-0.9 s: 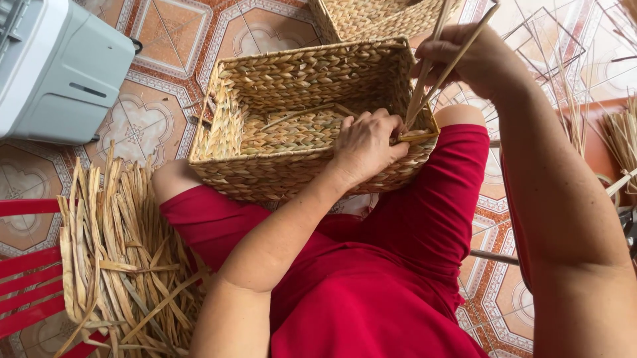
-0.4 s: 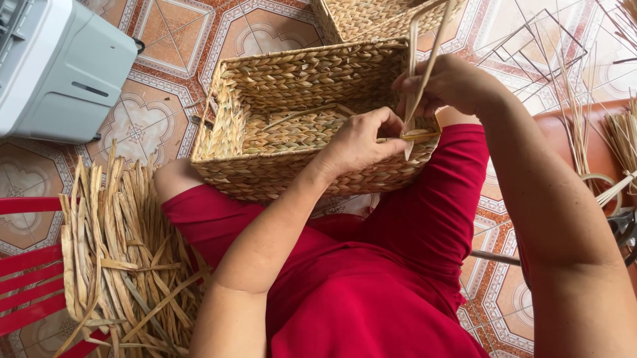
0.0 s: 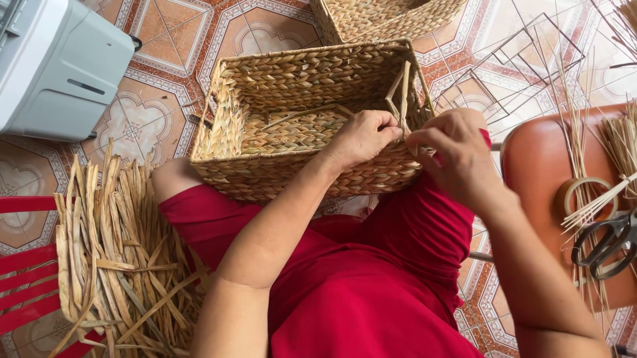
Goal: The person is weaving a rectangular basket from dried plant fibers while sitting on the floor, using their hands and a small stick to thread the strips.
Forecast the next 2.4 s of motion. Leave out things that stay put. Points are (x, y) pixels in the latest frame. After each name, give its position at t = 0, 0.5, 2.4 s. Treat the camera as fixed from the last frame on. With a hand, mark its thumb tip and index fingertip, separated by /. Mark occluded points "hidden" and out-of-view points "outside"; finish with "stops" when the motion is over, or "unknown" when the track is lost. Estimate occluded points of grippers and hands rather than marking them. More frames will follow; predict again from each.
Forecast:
long dried plant fiber strip: (404, 107) (426, 206) (450, 66)
right hand: (419, 153)/(415, 138) (445, 189)/(446, 159) unknown

